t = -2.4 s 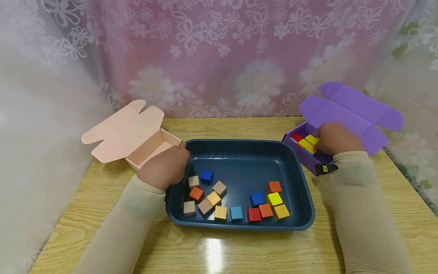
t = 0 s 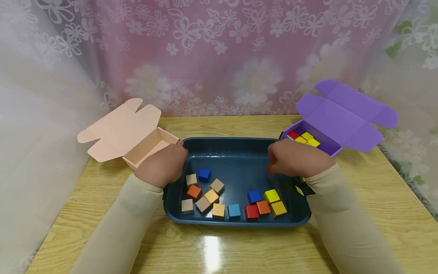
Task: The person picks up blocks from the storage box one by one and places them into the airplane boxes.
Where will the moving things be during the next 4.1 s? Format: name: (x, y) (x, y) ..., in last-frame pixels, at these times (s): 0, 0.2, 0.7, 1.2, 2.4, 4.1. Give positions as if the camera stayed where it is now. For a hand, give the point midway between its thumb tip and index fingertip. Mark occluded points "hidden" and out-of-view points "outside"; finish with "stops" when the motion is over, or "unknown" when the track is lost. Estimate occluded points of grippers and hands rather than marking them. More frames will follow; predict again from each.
orange cube: (271, 167) (287, 152) (310, 147) hidden hidden hidden
dark blue cube: (255, 196) (255, 196) (255, 196) (255, 196) (255, 196) (318, 152)
right hand: (275, 170) (290, 156) (315, 150) (320, 157) (286, 156) (328, 152)

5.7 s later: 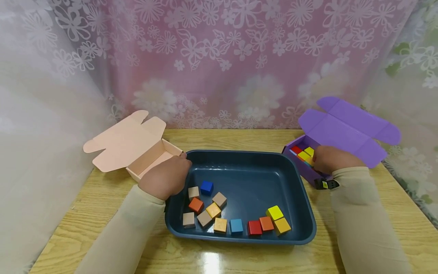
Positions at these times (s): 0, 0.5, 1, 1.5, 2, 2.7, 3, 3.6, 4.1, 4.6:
light blue cube: (236, 226) (236, 226) (236, 226) (234, 225) (249, 192) (313, 155) (324, 155) hidden hidden hidden
right hand: (324, 166) (275, 177) (239, 218) (236, 228) (253, 196) (315, 158) (331, 162) (332, 161) (327, 161) (313, 169)

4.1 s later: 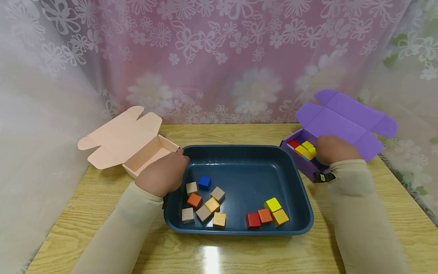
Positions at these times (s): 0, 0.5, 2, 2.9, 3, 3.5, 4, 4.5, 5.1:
dark blue cube: (205, 183) (205, 183) (205, 183) (205, 183) (205, 183) (211, 181) (217, 179) (172, 147) (172, 153)
purple cardboard box: (329, 135) (329, 135) (344, 131) stops
left hand: (189, 171) (189, 171) (188, 170) (201, 167) (206, 170) (219, 185) (220, 180) (179, 147) (177, 156)
right hand: (325, 155) (310, 163) (291, 157) (302, 187) stops

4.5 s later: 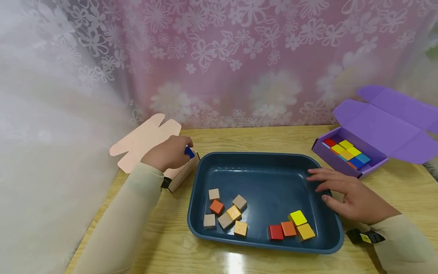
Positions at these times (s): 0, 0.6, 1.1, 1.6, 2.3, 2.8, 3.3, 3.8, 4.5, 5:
plain wooden cube: (240, 202) (240, 202) (240, 202) (240, 202) (230, 181) (223, 164) hidden hidden hidden (189, 156)
left hand: (196, 152) (195, 160) (196, 155) (220, 154) (248, 207) (229, 164) (192, 153) (199, 155) (209, 153) (256, 218)

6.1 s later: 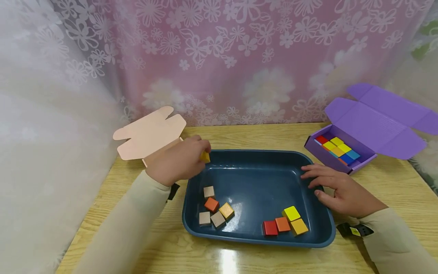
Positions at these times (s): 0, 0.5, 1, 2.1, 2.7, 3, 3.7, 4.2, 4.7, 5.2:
golden yellow cube: (205, 158) (180, 145) hidden (181, 149) stops
golden yellow cube: (227, 211) (227, 211) (227, 211) (227, 211) hidden hidden (179, 152) (179, 159) (180, 164) (180, 164)
left hand: (212, 159) (188, 148) (188, 148) (236, 166) (240, 212) (239, 208) (188, 153) (185, 160) (187, 155) (228, 171)

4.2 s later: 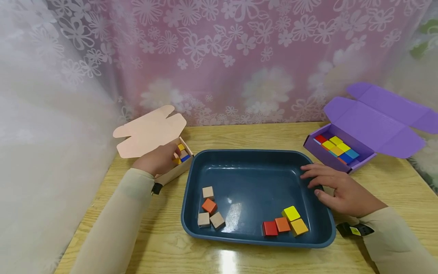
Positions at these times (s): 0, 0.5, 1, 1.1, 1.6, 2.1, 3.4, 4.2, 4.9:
left hand: (184, 160) (185, 156) (227, 171) (241, 184) (220, 201) (215, 166) (184, 156) (267, 200) (294, 234)

